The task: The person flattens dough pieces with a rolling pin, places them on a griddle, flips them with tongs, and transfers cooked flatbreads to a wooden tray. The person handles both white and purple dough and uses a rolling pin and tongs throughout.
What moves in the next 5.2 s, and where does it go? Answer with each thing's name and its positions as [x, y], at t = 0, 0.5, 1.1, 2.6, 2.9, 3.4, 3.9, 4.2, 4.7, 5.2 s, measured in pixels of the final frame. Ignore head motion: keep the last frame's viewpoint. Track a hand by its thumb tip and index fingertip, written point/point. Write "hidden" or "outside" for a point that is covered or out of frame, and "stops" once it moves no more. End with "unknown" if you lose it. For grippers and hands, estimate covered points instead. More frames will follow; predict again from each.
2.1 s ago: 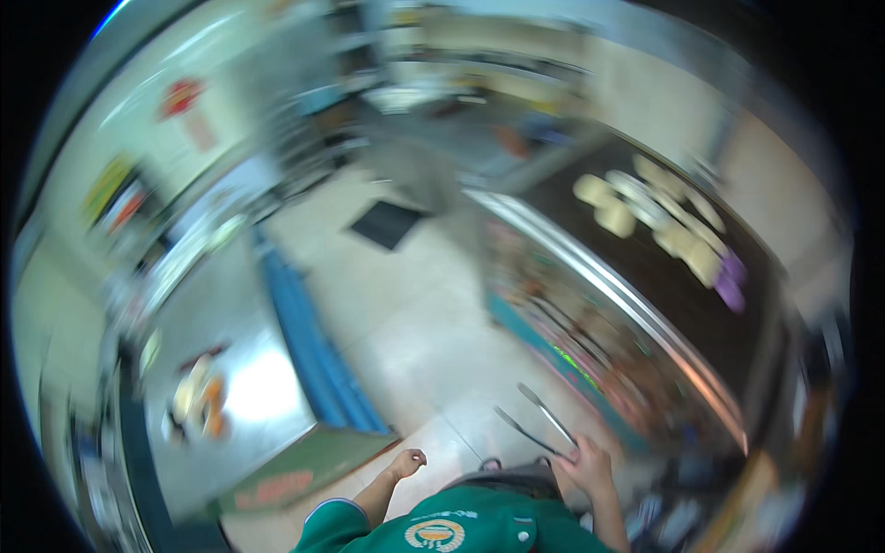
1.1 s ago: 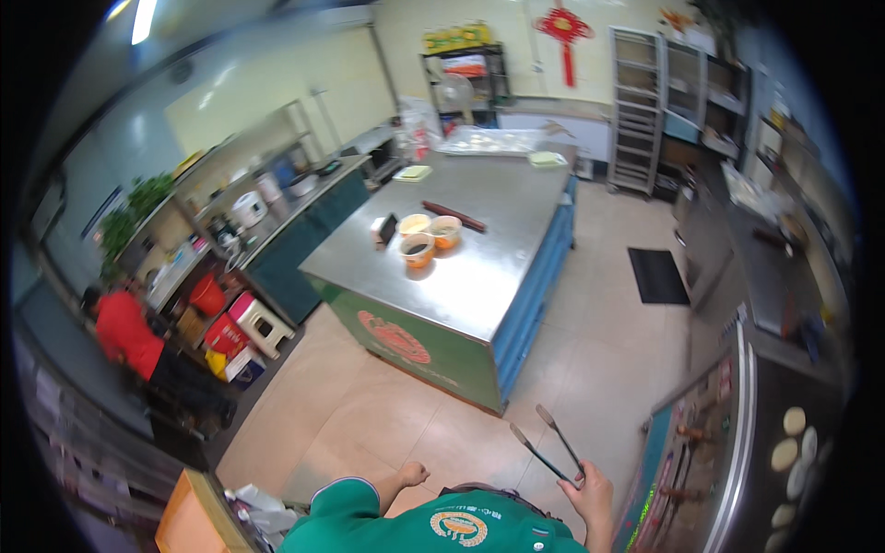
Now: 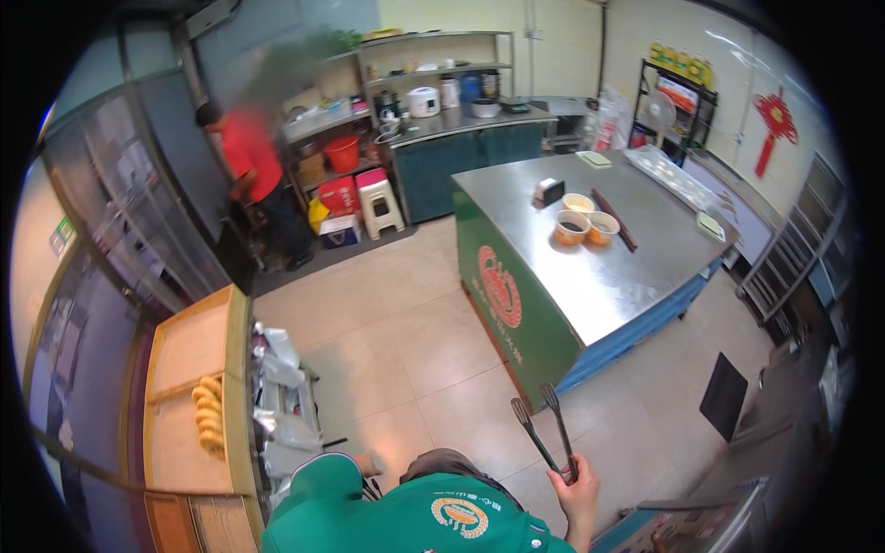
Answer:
metal tongs with dark grips: [549, 435] [515, 440] [542, 464] [544, 465] [538, 463] [556, 467] [583, 500] [578, 512] [592, 520] outside
left hand: [379, 477]/[369, 476] [399, 461]/[391, 463] [408, 445]/[403, 446] [385, 436]/[380, 438] [368, 424]/[362, 426] [382, 442]/[373, 442] [513, 437]/[514, 437] [488, 429]/[483, 427] [507, 428]/[502, 424] [562, 462]/[556, 455]
right hand: [549, 476]/[571, 458] [522, 477]/[542, 456] [533, 503]/[555, 491] [541, 505]/[563, 491] [535, 503]/[558, 488] [546, 508]/[572, 492] [557, 530]/[581, 531] [545, 535]/[565, 538] [558, 539]/[575, 546] outside

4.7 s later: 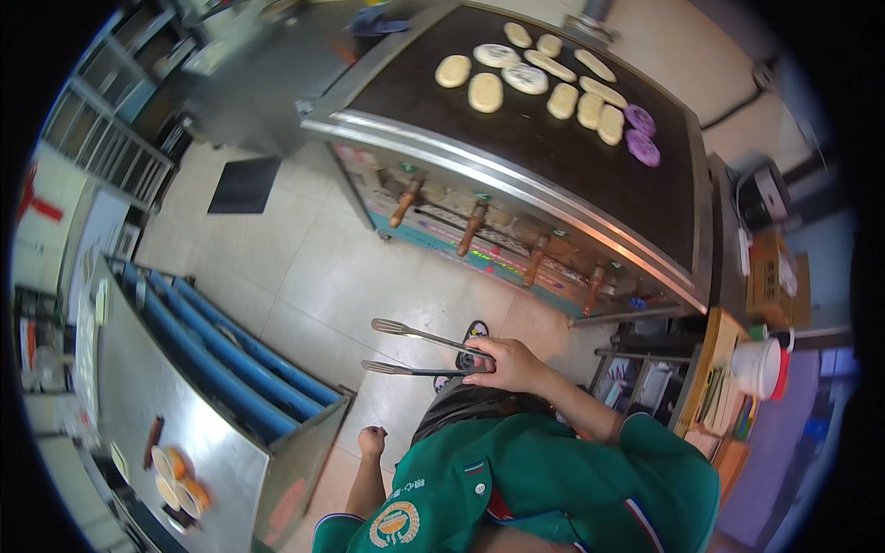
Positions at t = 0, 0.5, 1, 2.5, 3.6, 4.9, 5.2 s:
metal tongs with dark grips: [429, 351] [475, 250] [547, 199] [546, 214] [681, 481] [744, 307] [745, 326]
left hand: [382, 428]/[382, 433] [380, 358]/[377, 367] [389, 294]/[386, 300] [370, 237]/[364, 237] [439, 279]/[439, 278] [446, 391]/[443, 391] [444, 409]/[440, 411]
right hand: [470, 382]/[468, 349] [506, 291]/[509, 264] [553, 228]/[552, 221] [541, 232]/[530, 230] [657, 489]/[659, 500] [731, 324]/[739, 328] [739, 335]/[746, 335]

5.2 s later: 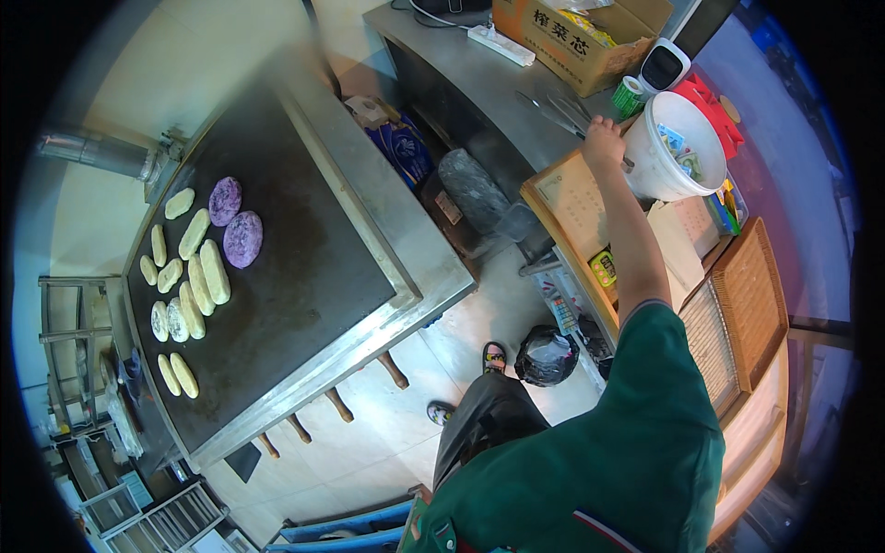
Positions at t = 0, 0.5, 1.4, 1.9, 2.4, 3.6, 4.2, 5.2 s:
metal tongs with dark grips: [581, 119] [504, 276] [426, 479] [377, 497] [338, 469] [313, 445] [307, 455] [290, 434]
slim metal tongs: [556, 116] [564, 149] hidden hidden hidden hidden hidden hidden
wire oven rack with wooden handle: [267, 444] [267, 444] [267, 444] [259, 434] [261, 448] [316, 476] [329, 477] [353, 491]
golden round flatbread: hidden hidden hidden hidden hidden [279, 452] [293, 462] [303, 487]
golden sesame flatbread: hidden hidden hidden hidden hidden [259, 417] [275, 442] [339, 480]
left hand: [422, 501]/[425, 500] [389, 507]/[394, 507] [326, 465]/[323, 464] [287, 428]/[291, 430] [303, 448]/[305, 455] [362, 514]/[362, 517] [375, 524]/[375, 526] [390, 545]/[387, 540]
right hand: [588, 139]/[596, 125] [491, 326]/[504, 315] [412, 489]/[415, 491] [384, 512]/[394, 516] [350, 487]/[349, 476] [330, 446]/[314, 442] [318, 463]/[320, 461] [297, 442]/[301, 439]

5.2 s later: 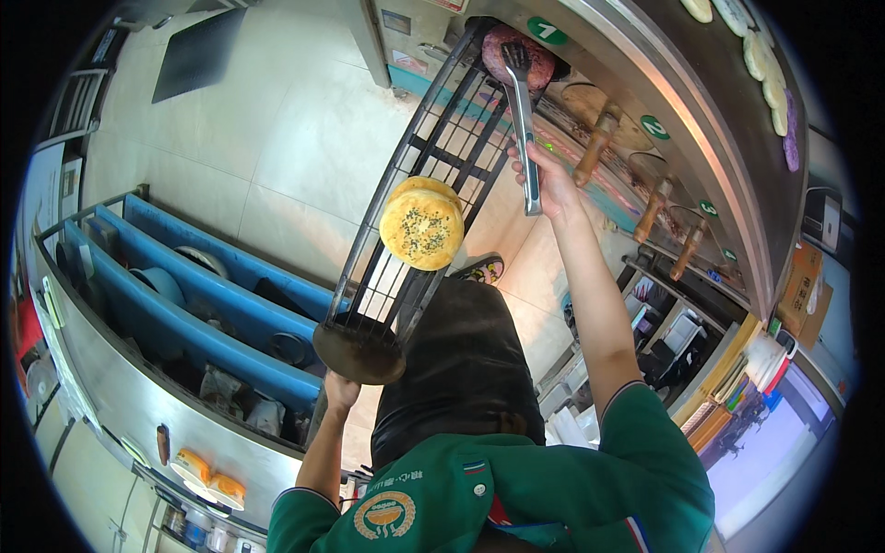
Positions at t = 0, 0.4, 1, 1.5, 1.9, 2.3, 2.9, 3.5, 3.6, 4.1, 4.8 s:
metal tongs with dark grips: [524, 127] [537, 245] [558, 197] [561, 288] [571, 313] [601, 330] [590, 252] [606, 235] [598, 228] [604, 264] [580, 261]
wire oven rack with wooden handle: [401, 256] [406, 237] [445, 151] [494, 68] [507, 79] stops
wire oven rack with wooden handle: [597, 144] [597, 144] [597, 144] [597, 144] [597, 144] [588, 144] [527, 226] [482, 257] [480, 261] [466, 276] [467, 285]
golden round flatbread: [422, 194] [441, 149] hidden hidden hidden hidden hidden hidden hidden hidden hidden
golden sesame flatbread: [422, 229] [432, 187] [494, 59] hidden hidden hidden hidden hidden hidden hidden hidden
purple round flatbread: [517, 58] [510, 186] [497, 153] [554, 233] [576, 268] [610, 282] [551, 220] [569, 197] [561, 196] [539, 227] [539, 227]
golden sesame flatbread: hidden hidden hidden hidden hidden hidden hidden [590, 130] [586, 139] [584, 144] [553, 198]
left hand: [359, 369]/[359, 358] [371, 351]/[369, 347] [417, 233]/[402, 246] [472, 107]/[458, 114] [526, 93]/[502, 62] [561, 174]/[547, 176] [488, 301]/[475, 308] [447, 361]/[438, 363] [446, 365]/[438, 369] [429, 376]/[424, 378] [429, 386]/[427, 382]
right hand: [533, 151]/[516, 146] [549, 275]/[554, 254] [583, 234]/[591, 209] [564, 331]/[573, 311] [566, 356]/[572, 339] [598, 365]/[610, 350] [608, 283]/[614, 267] [621, 267]/[628, 252] [616, 261]/[623, 244] [611, 287]/[603, 279] [595, 292]/[580, 286]

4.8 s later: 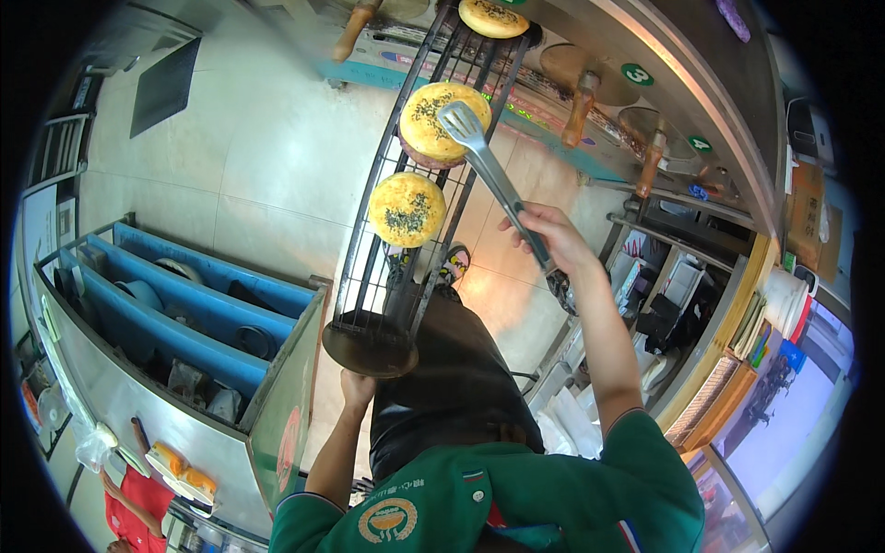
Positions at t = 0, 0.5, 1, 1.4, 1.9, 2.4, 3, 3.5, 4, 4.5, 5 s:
metal tongs with dark grips: [498, 184] [525, 120] [521, 124] [566, 232] [533, 316] [535, 327] [605, 338] [611, 247] [586, 228] [622, 193] [589, 155]
wire oven rack with wooden handle: [401, 249] [401, 242] [399, 238] [412, 200] [456, 87] [469, 38] [479, 54] stops
wire oven rack with wooden handle: [582, 105] [582, 105] [582, 105] [582, 105] [582, 105] [582, 105] [581, 98] [537, 185] [513, 225] [491, 246] [469, 278]
purple round flatbread: [434, 156] [434, 156] [433, 142] [459, 85] hidden hidden hidden hidden hidden hidden hidden
golden sesame flatbread: [444, 120] [448, 116] [445, 111] [469, 55] hidden hidden hidden hidden hidden hidden hidden
golden sesame flatbread: [494, 17] [494, 17] [502, 50] [582, 154] [558, 251] [561, 275] [620, 285] [577, 188] [505, 184] [479, 220] [455, 292]
golden sesame flatbread: hidden hidden hidden hidden hidden hidden hidden hidden hidden [573, 49] [562, 84]
left hand: [375, 365]/[374, 362] [372, 360]/[372, 355] [353, 349]/[357, 336] [392, 311]/[387, 308] [446, 150]/[426, 164] [466, 63]/[448, 71] [558, 131]/[545, 137] [507, 275]/[496, 291] [487, 324]/[476, 337] [467, 353]/[456, 357] [441, 395]/[435, 395]
right hand: [524, 217]/[509, 216] [540, 133]/[523, 136] [536, 135]/[509, 132] [569, 259]/[545, 241] [537, 342]/[515, 326] [532, 359]/[513, 342] [602, 365]/[590, 364] [618, 284]/[629, 264] [616, 258]/[622, 239] [629, 218]/[616, 215] [597, 167]/[579, 167]

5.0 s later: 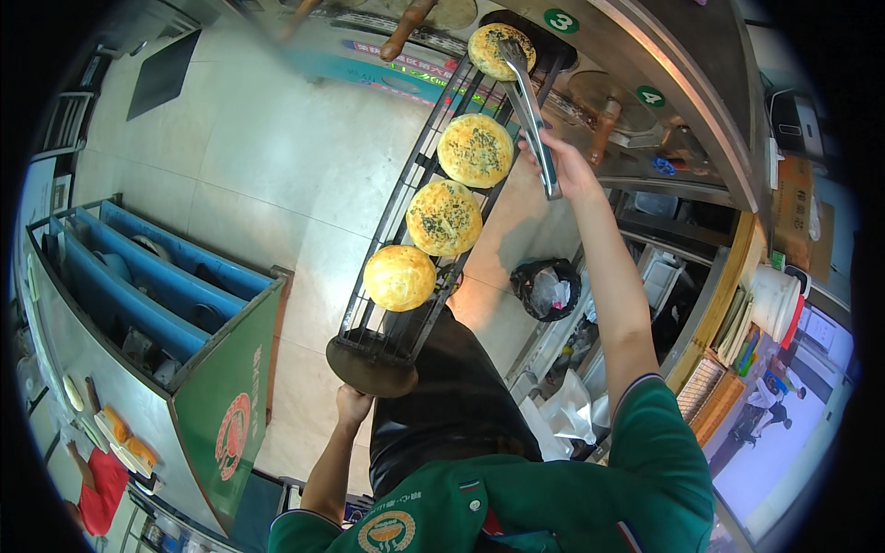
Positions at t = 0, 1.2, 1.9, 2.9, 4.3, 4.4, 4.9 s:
metal tongs with dark grips: [532, 122] [535, 192] [559, 215] [607, 292] [570, 253] [575, 233] [598, 244]
wire oven rack with wooden handle: [415, 263] [441, 207] [482, 119] [501, 64] stops
wire oven rack with wooden handle: [606, 127] [606, 127] [606, 127] [606, 127] [522, 253] [516, 254] [515, 257]
golden sesame flatbread: [501, 51] [439, 183] [501, 59] hidden hidden hidden hidden
left hand: [378, 386]/[373, 386] [412, 313]/[400, 323] [466, 194]/[452, 202] [556, 91]/[536, 64] [481, 357]/[473, 364] [475, 362]/[467, 369] [473, 362]/[464, 363]
right hand: [541, 133]/[524, 137] [552, 223]/[543, 230] [563, 243]/[554, 243] [594, 331]/[594, 327] [581, 278]/[572, 276] [579, 265]/[571, 259] [624, 276]/[629, 261]

